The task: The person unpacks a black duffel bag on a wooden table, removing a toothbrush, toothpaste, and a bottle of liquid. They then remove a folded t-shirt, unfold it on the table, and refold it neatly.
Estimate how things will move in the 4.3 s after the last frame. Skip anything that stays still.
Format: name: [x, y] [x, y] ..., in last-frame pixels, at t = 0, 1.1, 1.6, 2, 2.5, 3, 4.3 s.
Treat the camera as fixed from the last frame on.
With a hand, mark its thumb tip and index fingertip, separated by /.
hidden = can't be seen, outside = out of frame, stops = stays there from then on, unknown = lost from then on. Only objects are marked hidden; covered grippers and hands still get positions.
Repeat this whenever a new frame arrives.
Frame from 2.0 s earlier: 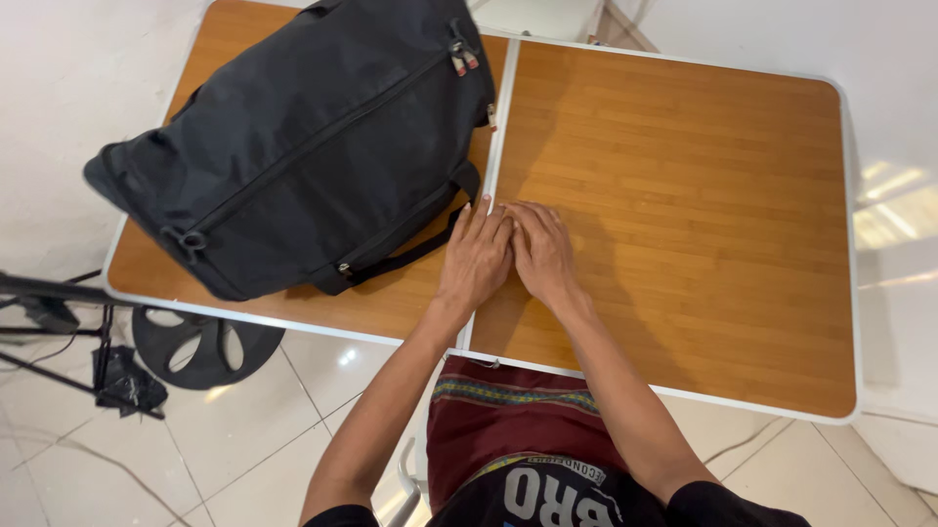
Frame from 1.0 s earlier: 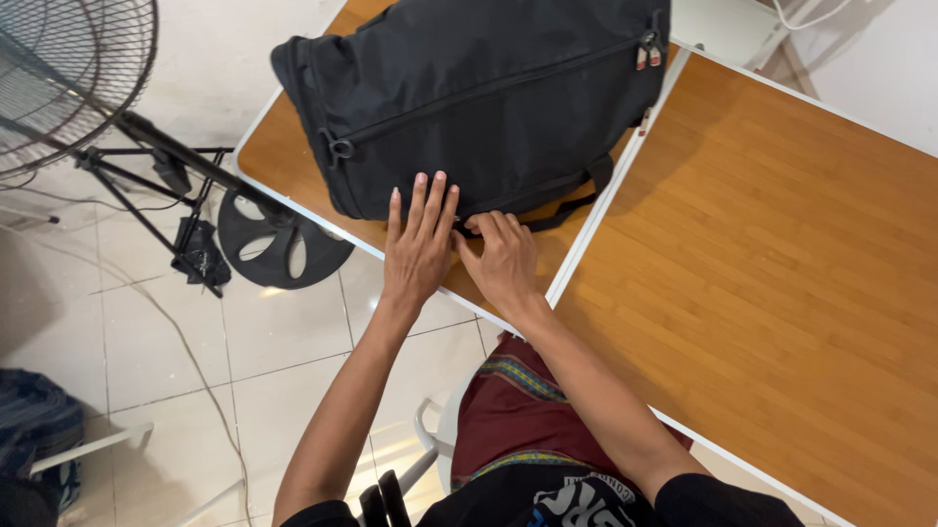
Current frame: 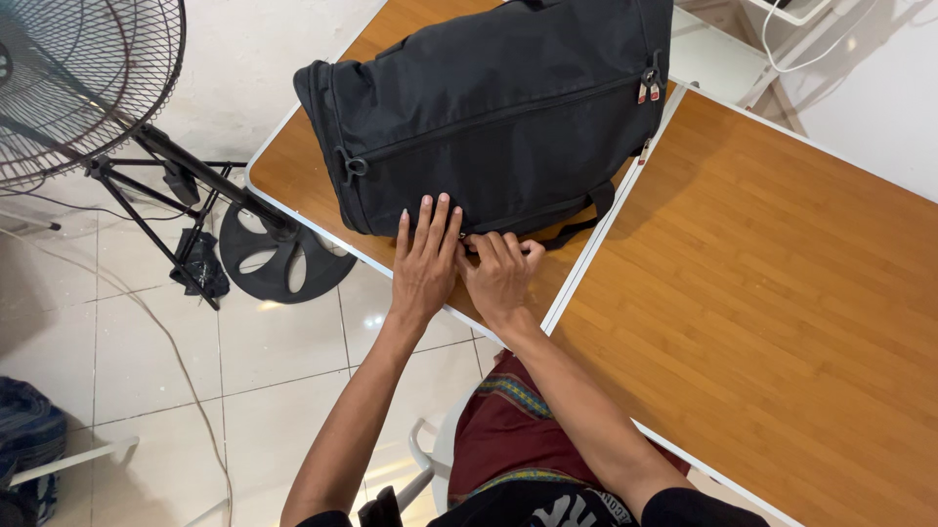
white Sensodyne toothpaste tube: hidden hidden hidden hidden [520, 227] [520, 227] [541, 197]
left hand: [453, 244]/[456, 208] [449, 244]/[449, 223] [448, 241]/[450, 225] [450, 237]/[450, 226] [473, 253]/[482, 229] [507, 254]/[506, 241] [508, 256]/[507, 243]
right hand: [458, 243]/[470, 240] [456, 249]/[466, 251] [452, 253]/[466, 245] [476, 242]/[484, 254] [548, 221]/[555, 232] [576, 212]/[598, 202] [544, 202]/[557, 188]

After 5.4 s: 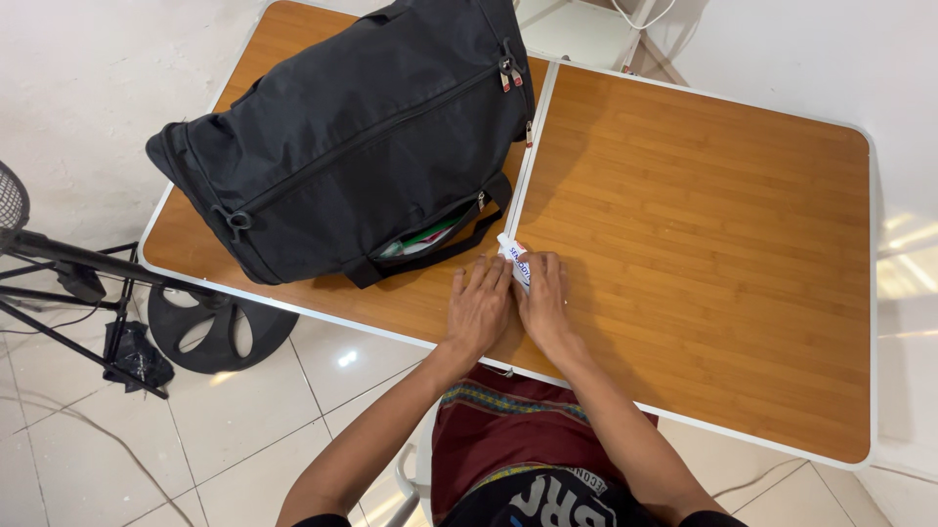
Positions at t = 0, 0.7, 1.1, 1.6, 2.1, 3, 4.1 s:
green toothbrush: [428, 233] [428, 233] [408, 247] hidden hidden [428, 243] [503, 282]
left hand: [500, 293]/[505, 260] [422, 262]/[416, 249] [378, 272]/[378, 259] [381, 284]/[379, 265] [381, 281]/[378, 258] [379, 242]/[379, 220] [490, 283]/[478, 247]
right hand: [519, 282]/[521, 256] [448, 253]/[447, 244] [409, 251]/[406, 245] [419, 259]/[399, 248] [406, 255]/[389, 244] [411, 257]/[401, 225] [509, 301]/[502, 274]

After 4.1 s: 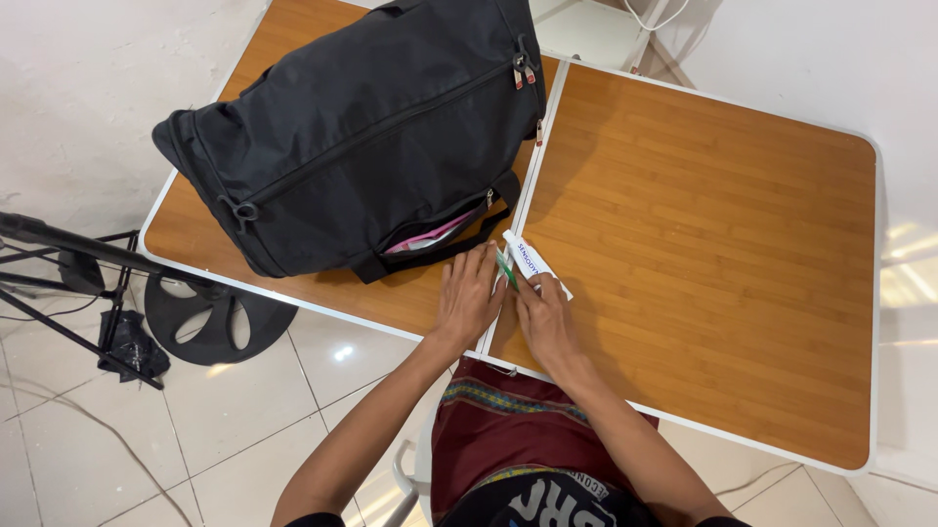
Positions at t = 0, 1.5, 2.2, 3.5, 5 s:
left hand: [502, 280]/[491, 243] [423, 256]/[411, 248] [428, 259]/[416, 249] [423, 230]/[403, 201] [421, 238]/[416, 231]
right hand: [520, 298]/[514, 271] [445, 246]/[440, 242] [442, 241]/[444, 244] [447, 248]/[446, 235] [447, 245]/[439, 228]

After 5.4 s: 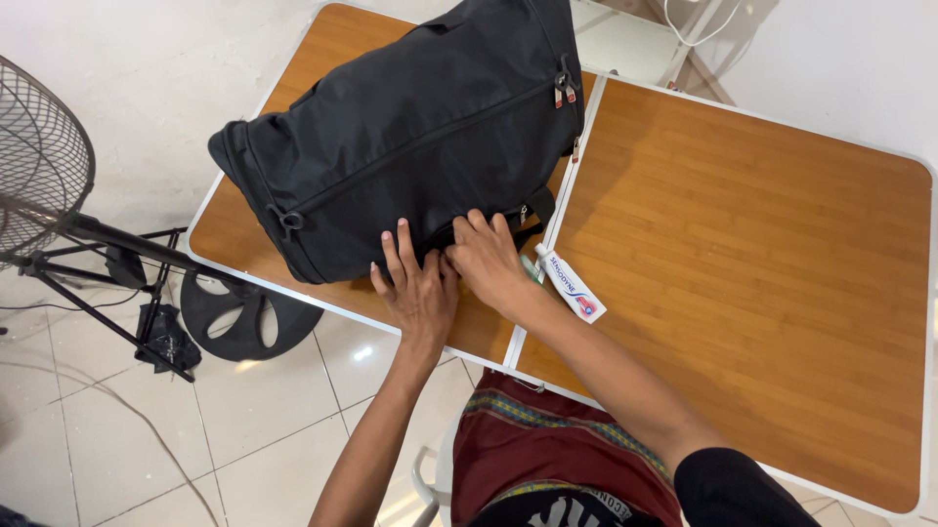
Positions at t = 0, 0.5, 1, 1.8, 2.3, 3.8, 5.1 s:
white Sensodyne toothpaste tube: [572, 285] [572, 285] [572, 285] [572, 285] [572, 285] [621, 286] [800, 363]
green toothbrush: [535, 275] [535, 275] [535, 275] [535, 275] [535, 275] [610, 276] [828, 346]
pink toothbrush: hidden hidden [559, 340] [559, 340] hidden [594, 292] [782, 345]
red and white Pepsodent toothpaste tube: [466, 249] [458, 244] [450, 238] [526, 302] [525, 305] [573, 304] [752, 353]
left hand: [443, 256]/[435, 253] [443, 267]/[431, 259] [440, 256]/[404, 230] [519, 301]/[508, 277] [521, 310]/[506, 280] [581, 328]/[564, 272] [740, 380]/[748, 315]
right hand: [457, 261]/[457, 261] [461, 260]/[461, 258] [453, 242]/[452, 229] [521, 276]/[521, 266] [524, 290]/[519, 267] [584, 306]/[583, 262] [766, 357]/[789, 319]

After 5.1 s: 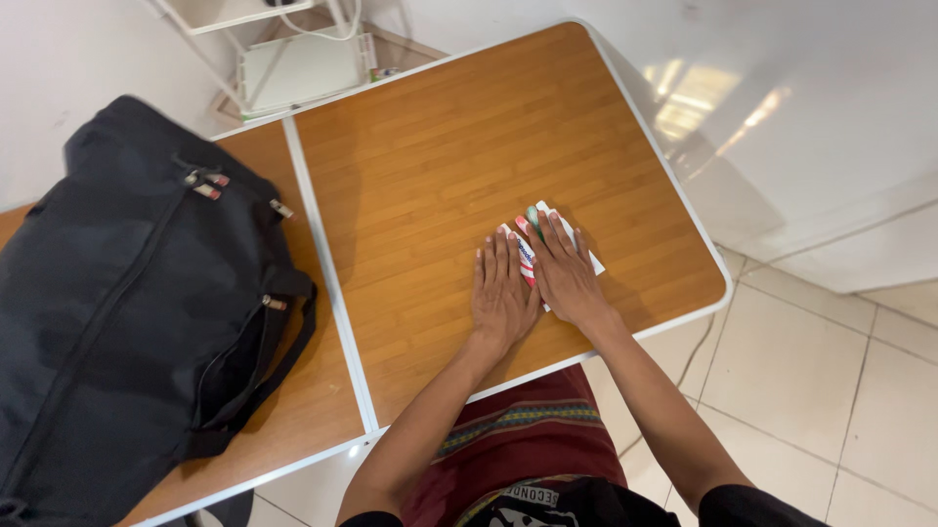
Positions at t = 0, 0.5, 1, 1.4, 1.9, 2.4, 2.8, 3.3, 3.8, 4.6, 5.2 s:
black duffel bag: [135, 322] [135, 322] [135, 322] [135, 322] [135, 322] [135, 322] [135, 322] [135, 322] [135, 322] [135, 322] [172, 338]
white Sensodyne toothpaste tube: [573, 239] [642, 240] [686, 242] [702, 246] stops
green toothbrush: [541, 234] [614, 230] [661, 226] [681, 230] [685, 229] [685, 230] [668, 252] stops
pink toothbrush: [533, 246] [600, 240] [641, 239] [659, 241] [667, 247] [669, 245] [681, 258] stops
red and white Pepsodent toothpaste tube: [526, 265] [588, 260] [629, 261] [649, 262] [657, 263] stops
left hand: [541, 287]/[508, 236] [605, 281]/[579, 226] [645, 279]/[630, 226] [667, 281]/[651, 227] [678, 283]/[659, 226] [679, 282]/[656, 227] [634, 268]/[610, 216] [523, 267]/[498, 242] [461, 288]/[437, 263] [351, 274]/[342, 258] [290, 226]/[252, 180]
right hand: [538, 260]/[529, 220] [607, 256]/[606, 217] [655, 255]/[654, 216] [677, 256]/[676, 220] [695, 250]/[684, 226] [697, 251]/[683, 230] [650, 246]/[641, 227] [536, 266]/[535, 242] [471, 282]/[464, 256] [361, 260]/[343, 236] [309, 229]/[299, 205]

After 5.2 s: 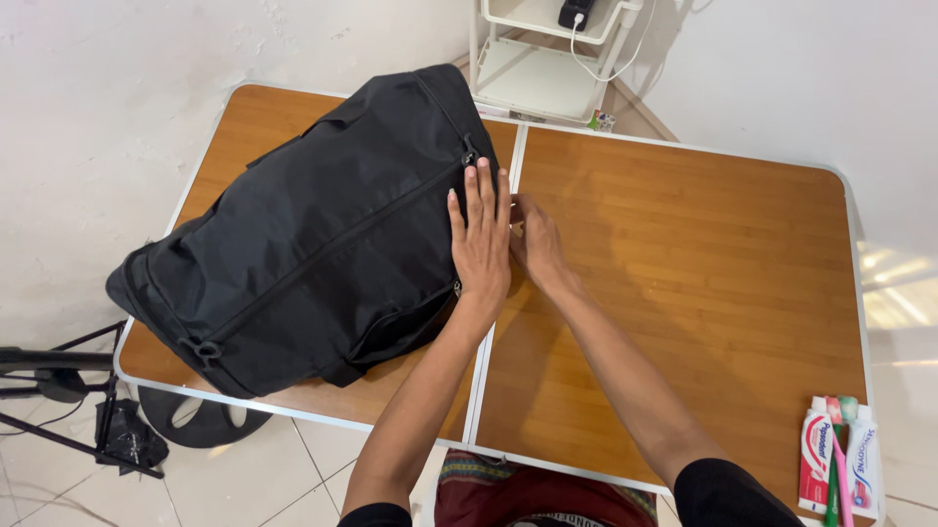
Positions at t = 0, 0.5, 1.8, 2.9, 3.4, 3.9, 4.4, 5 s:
white bottle with green cap: hidden hidden hidden hidden hidden hidden [482, 150] [559, 249]
left hand: [496, 220]/[499, 168] [496, 208]/[485, 196] [478, 193]/[471, 144] [454, 204]/[438, 180] [443, 207]/[422, 178] [445, 210]/[425, 185] [467, 209]/[442, 171] [566, 301]/[542, 252]
right hand: [505, 229]/[509, 204] [511, 219]/[512, 216] [462, 107]/[462, 104] [508, 143]/[490, 143] [435, 152]/[442, 127] [428, 156]/[434, 136] [484, 152]/[495, 131] [565, 248]/[580, 226]

